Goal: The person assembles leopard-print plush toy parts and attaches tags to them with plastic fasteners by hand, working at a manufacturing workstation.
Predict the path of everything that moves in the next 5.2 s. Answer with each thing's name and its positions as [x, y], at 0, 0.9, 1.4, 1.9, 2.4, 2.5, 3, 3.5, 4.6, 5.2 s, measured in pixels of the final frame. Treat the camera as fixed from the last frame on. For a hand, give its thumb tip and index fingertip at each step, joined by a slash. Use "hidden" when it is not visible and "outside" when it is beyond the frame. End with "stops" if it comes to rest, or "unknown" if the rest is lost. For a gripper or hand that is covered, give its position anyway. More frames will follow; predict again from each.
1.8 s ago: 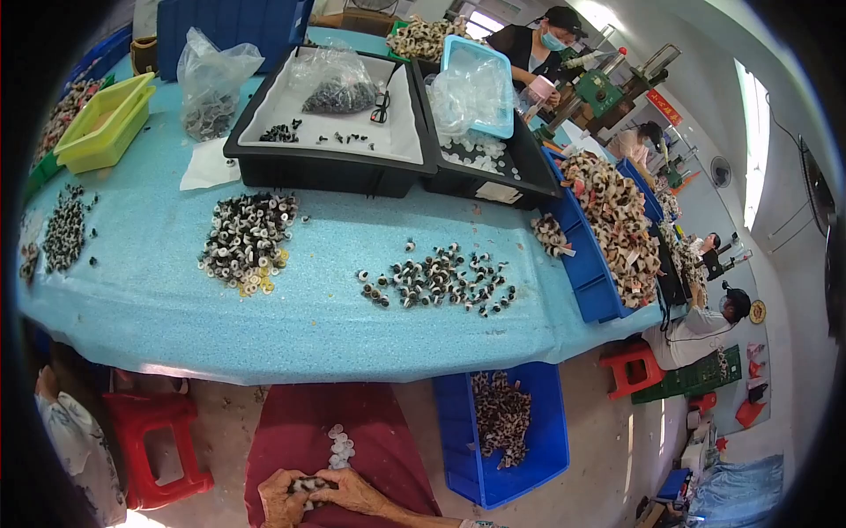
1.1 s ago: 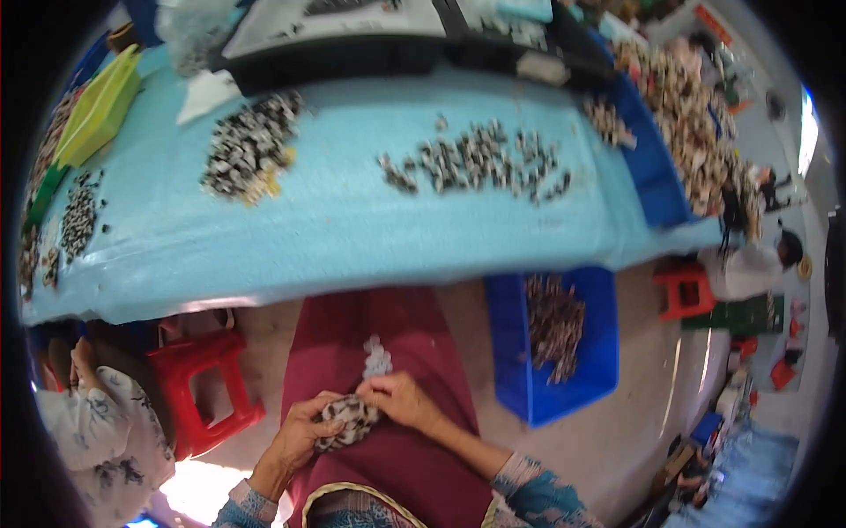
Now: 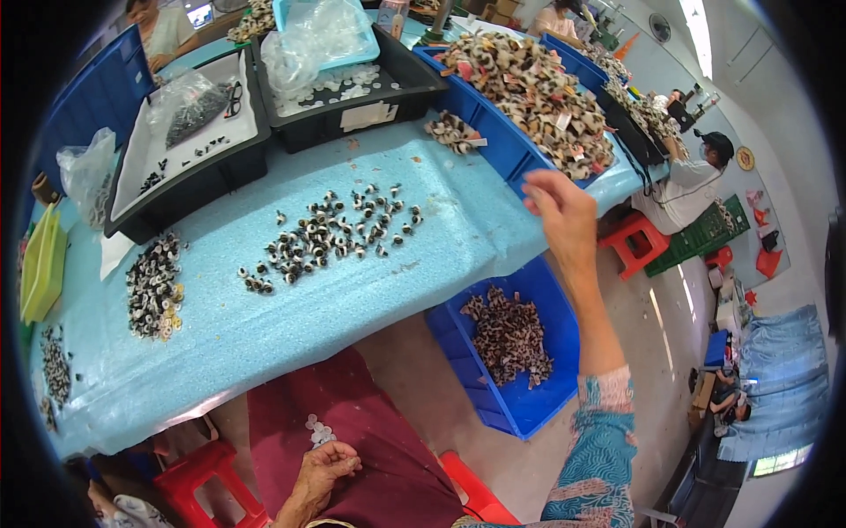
leopard-print plush piece with yellow tag: [453, 132] [371, 404] [335, 476] [300, 474] [313, 474] [313, 478] [305, 480] [310, 484] [305, 493] [302, 491]
left hand: [355, 461]/[353, 454] [344, 413]/[374, 395] [344, 474]/[326, 473] [340, 483]/[328, 483] [336, 474]/[332, 473] [337, 476]/[334, 477] [325, 486]/[334, 492] [342, 487]/[339, 494] [347, 500]/[343, 505] [334, 493]/[334, 501]
right hand: [534, 188]/[530, 180] [406, 440]/[382, 404] [385, 478]/[359, 436] [337, 496]/[331, 463] [348, 479]/[336, 466] [346, 480]/[338, 468] [340, 490]/[340, 476] [341, 481]/[335, 472] [349, 493]/[346, 477] [346, 497]/[344, 487]

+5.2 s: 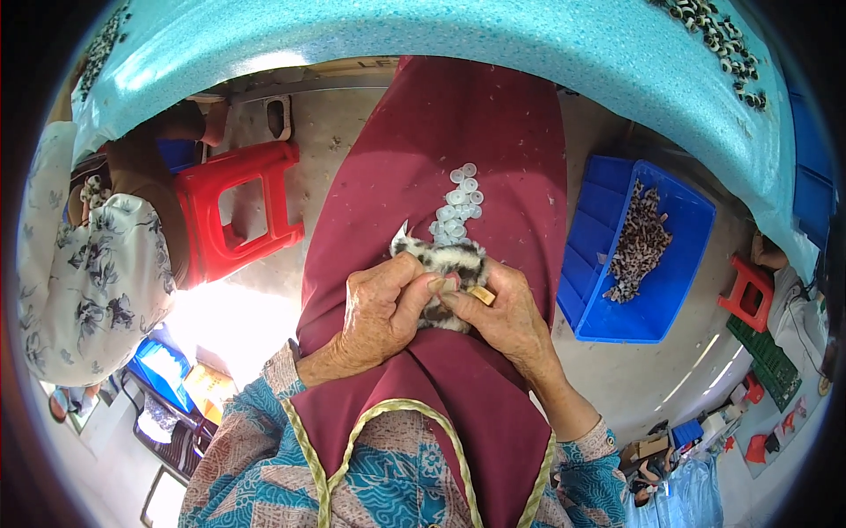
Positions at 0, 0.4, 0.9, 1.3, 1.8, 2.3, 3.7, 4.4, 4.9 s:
leopard-print plush piece with yellow tag: [443, 273] [432, 267] [435, 259] [449, 270] [440, 278] [442, 289] [381, 273] [387, 259] [409, 257]
left hand: [435, 278]/[425, 287] [456, 303]/[442, 303] [446, 294]/[438, 292] [454, 317]/[457, 266] [429, 233]/[457, 245] [440, 252]/[466, 259] [367, 243]/[389, 238] [374, 232]/[394, 227] [396, 220]/[423, 220]
right hand: [444, 292]/[447, 274] [432, 276]/[443, 255] [445, 268]/[448, 257] [491, 284]/[474, 239] [477, 253]/[473, 255] [480, 260]/[480, 267] [487, 177]/[478, 171] [653, 41]/[662, 26] [475, 247]/[466, 220]

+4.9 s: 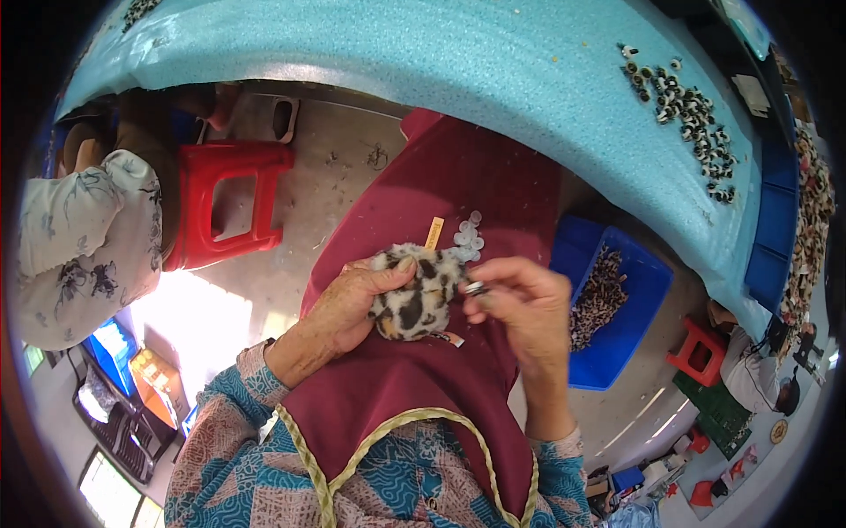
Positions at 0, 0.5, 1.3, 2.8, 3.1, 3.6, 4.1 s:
leopard-print plush piece with yellow tag: [414, 292] [410, 300] [422, 320] [418, 387] [412, 380] [415, 375] [413, 369]
black plastic toy eye: [473, 288] [433, 299] hidden hidden hidden hidden hidden
left hand: [411, 258]/[429, 261] [414, 269]/[430, 273] [399, 335]/[423, 307] [390, 386]/[407, 386] [384, 378]/[398, 381] [384, 374]/[399, 375] [381, 368]/[399, 368]
right hand: [478, 294]/[474, 271] [439, 306]/[436, 287] [431, 327]/[430, 315] [466, 290]/[469, 281] [461, 296]/[460, 285] [413, 339]/[405, 335] [414, 345]/[402, 335]

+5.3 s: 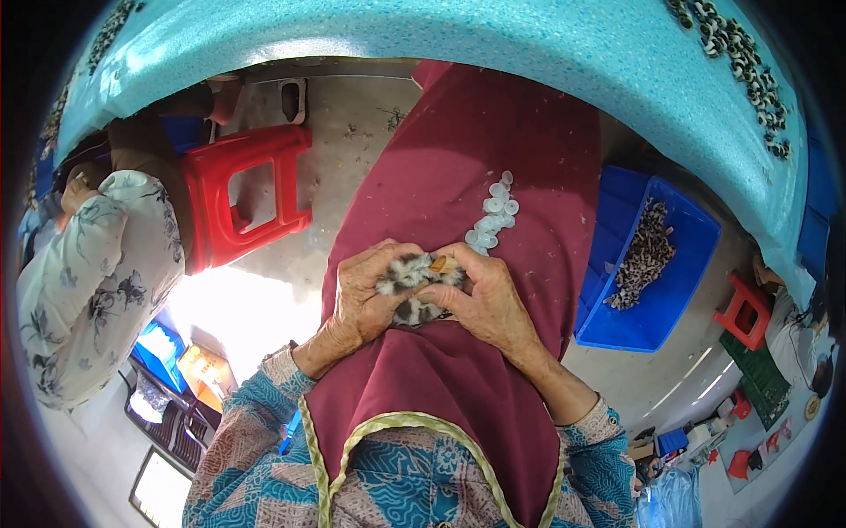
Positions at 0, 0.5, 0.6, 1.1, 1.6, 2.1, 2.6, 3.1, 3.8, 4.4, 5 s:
leopard-print plush piece with yellow tag: [422, 285] [419, 274] [417, 272] [422, 265] [420, 277] [424, 277] [428, 278] [433, 281] [419, 276] [424, 265] [426, 268]
left hand: [420, 281]/[418, 251] [414, 275]/[415, 242] [410, 272]/[416, 238] [406, 268]/[418, 235] [417, 258]/[434, 242] [435, 283]/[439, 261] [438, 283]/[437, 260] [442, 288]/[448, 261] [430, 284]/[435, 254] [435, 271]/[439, 243] [438, 272]/[443, 247]
right hand: [419, 288]/[436, 270] [412, 282]/[440, 264] [410, 278]/[437, 261] [416, 265]/[426, 252] [459, 251]/[453, 265] [449, 278]/[451, 255] [454, 276]/[451, 256] [459, 266]/[461, 251] [574, 257]/[572, 252] [697, 87]/[699, 59] [696, 64]/[701, 52]

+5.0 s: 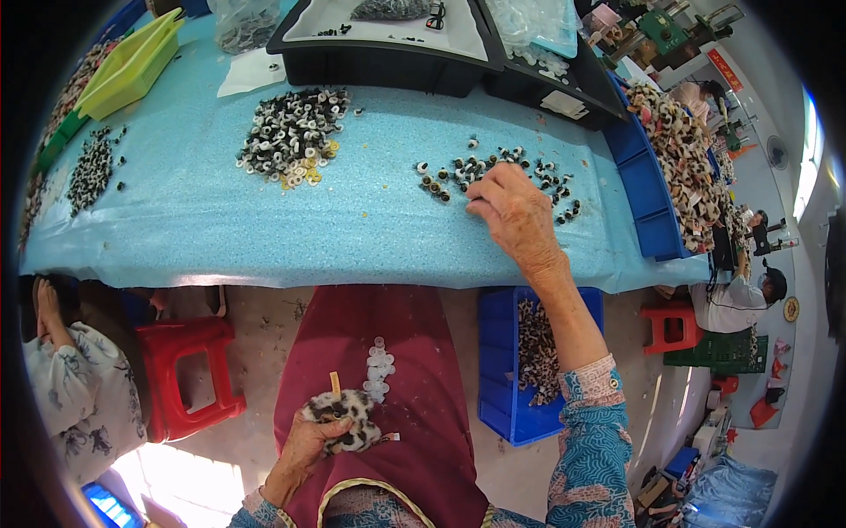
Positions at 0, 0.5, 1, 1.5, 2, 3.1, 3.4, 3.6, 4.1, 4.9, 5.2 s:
leopard-print plush piece with yellow tag: [342, 420] [343, 422] [352, 422] [349, 421] [354, 418] [366, 429] [354, 428] [360, 423] [349, 435] [348, 493] [364, 493]
black plastic toy eye: hidden [498, 263] [411, 391] [377, 425] [377, 422] hidden hidden hidden hidden hidden hidden
left hand: [351, 420]/[351, 403] [349, 423]/[349, 404] [358, 420]/[358, 408] [360, 418]/[359, 410] [366, 422]/[357, 409] [380, 446]/[379, 426] [364, 434]/[359, 416] [371, 432]/[363, 413] [356, 435]/[348, 414] [362, 491]/[352, 474] [375, 494]/[372, 479]
right hand: [479, 204]/[479, 194] [515, 266]/[499, 253] [413, 395]/[410, 382] [382, 428]/[382, 411] [384, 426]/[383, 416] [392, 422]/[379, 412] [377, 417]/[367, 405] [372, 413]/[361, 398] [369, 424]/[360, 411] [375, 478]/[377, 477] [398, 404]/[395, 401]

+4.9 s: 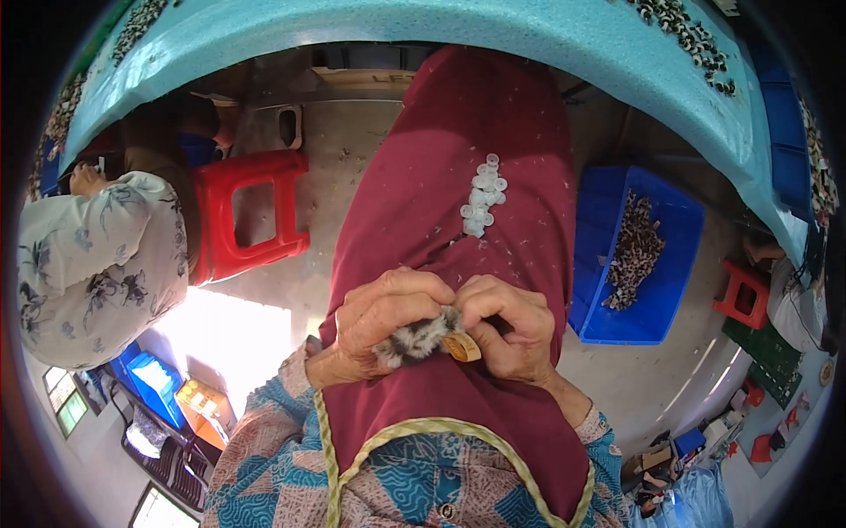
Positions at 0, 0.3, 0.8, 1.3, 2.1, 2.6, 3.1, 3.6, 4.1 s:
leopard-print plush piece with yellow tag: [423, 337] [443, 340] [437, 308] [440, 276] [433, 264] [425, 253] [401, 220] [407, 214] [423, 219]
left hand: [441, 337]/[440, 306] [456, 343]/[462, 320] [446, 311]/[452, 290] [445, 272]/[451, 258] [437, 258]/[439, 245] [428, 247]/[432, 224] [406, 215]/[413, 197] [413, 211]/[420, 196] [419, 219]/[420, 201]
right hand: [462, 320]/[468, 318] [503, 235]/[501, 230] [503, 210]/[497, 201] [450, 241]/[438, 230] [450, 241]/[435, 234] [444, 230]/[435, 222] [424, 213]/[423, 205] [427, 216]/[430, 209] [442, 215]/[446, 202]

